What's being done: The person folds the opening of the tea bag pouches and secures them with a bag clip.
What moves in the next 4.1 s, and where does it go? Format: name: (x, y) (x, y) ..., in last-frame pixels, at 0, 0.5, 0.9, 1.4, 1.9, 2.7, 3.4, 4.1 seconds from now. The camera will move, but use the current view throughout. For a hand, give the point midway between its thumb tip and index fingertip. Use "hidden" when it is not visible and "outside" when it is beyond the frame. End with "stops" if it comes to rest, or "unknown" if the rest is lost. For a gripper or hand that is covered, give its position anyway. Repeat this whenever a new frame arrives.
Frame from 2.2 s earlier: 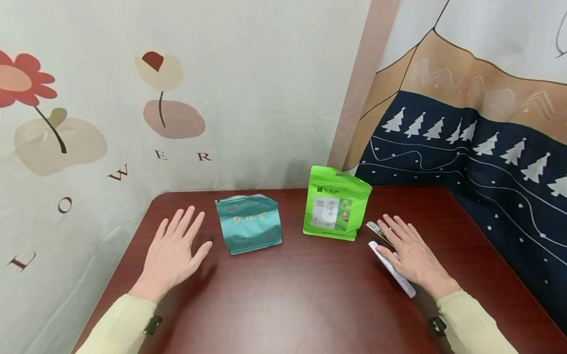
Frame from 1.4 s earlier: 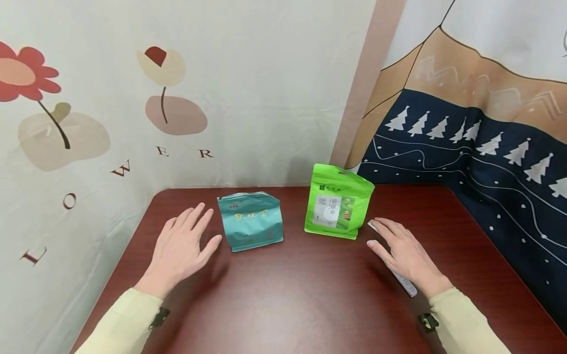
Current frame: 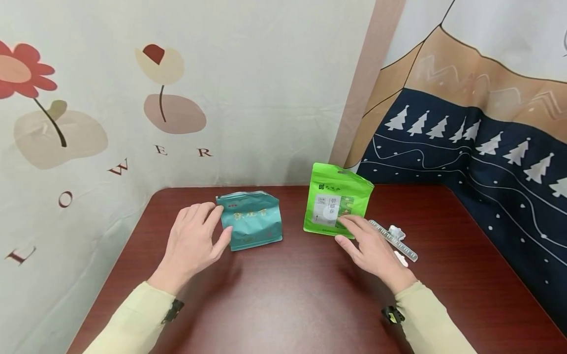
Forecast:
left hand: (216, 218) (222, 213) (227, 209) (234, 202) (241, 198) (248, 197) stops
right hand: (330, 229) (316, 229) (310, 229) (302, 228) (294, 224) (284, 219) (276, 215) (268, 208)

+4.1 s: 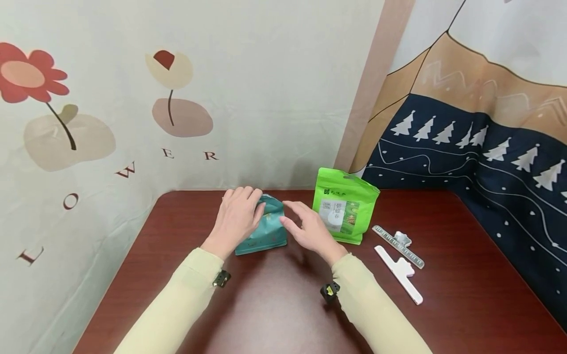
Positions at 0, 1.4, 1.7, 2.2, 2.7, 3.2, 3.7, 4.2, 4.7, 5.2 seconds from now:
left hand: (254, 200) (255, 202) (255, 203) (255, 204) (262, 209) (262, 210) (260, 210) (257, 209) stops

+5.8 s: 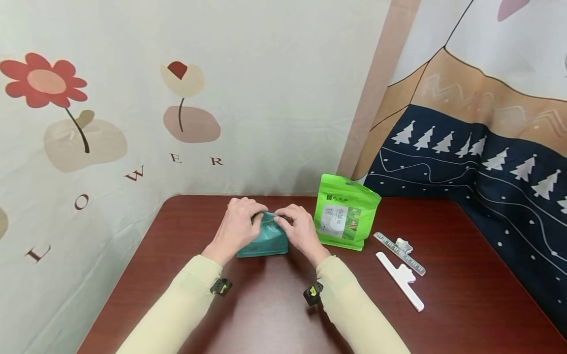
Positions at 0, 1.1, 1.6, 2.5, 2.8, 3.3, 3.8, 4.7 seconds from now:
right hand: (266, 217) (266, 216) (270, 218) (273, 217) (275, 218) (280, 222) (288, 229) (311, 236)

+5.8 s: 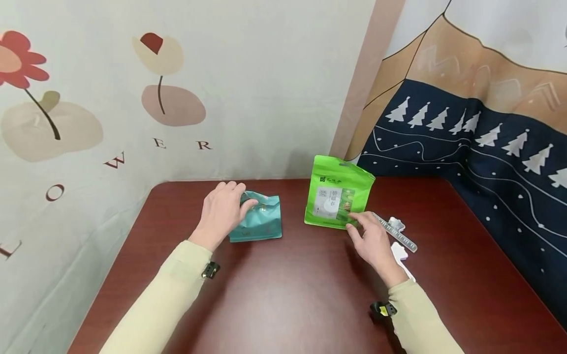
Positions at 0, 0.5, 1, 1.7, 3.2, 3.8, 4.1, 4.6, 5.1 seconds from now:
pale lavender bag clip: (397, 257) (397, 257) (397, 257) (397, 257) (393, 257) (389, 257) (387, 258) (374, 254) (365, 254)
right hand: (341, 221) (352, 223) (366, 228) (380, 238) (388, 253) (385, 253) (382, 251) (372, 249) (362, 251)

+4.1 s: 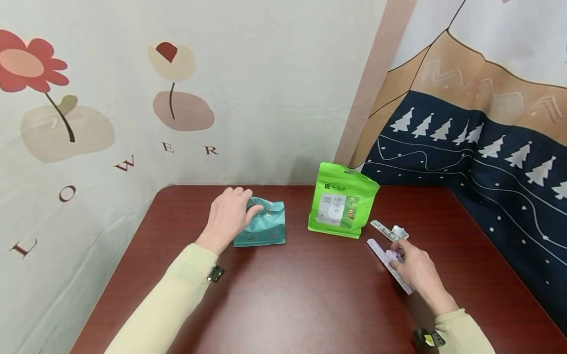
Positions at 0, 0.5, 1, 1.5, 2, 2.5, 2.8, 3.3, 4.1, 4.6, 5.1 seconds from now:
pale lavender bag clip: (391, 264) (379, 260) (369, 259) (358, 254) (351, 249) (342, 243) (337, 239) (325, 234) (313, 222) (307, 217) (302, 213)
right hand: (385, 257) (375, 256) (366, 257) (356, 251) (349, 244) (341, 239) (334, 237) (323, 231) (310, 220) (304, 215) (299, 211)

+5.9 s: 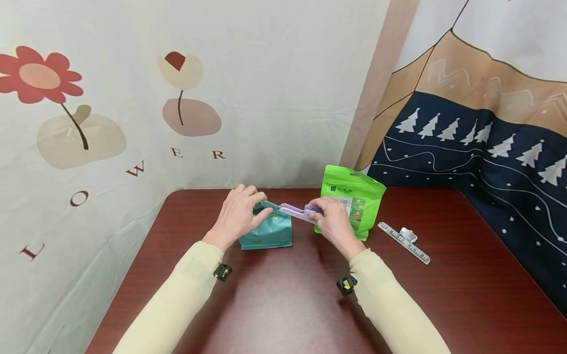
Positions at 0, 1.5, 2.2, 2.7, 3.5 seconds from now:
pale lavender bag clip: (305, 213) (297, 212) (293, 211) (291, 211) (288, 209)
right hand: (300, 211) (293, 210) (291, 208) (288, 207) (286, 206)

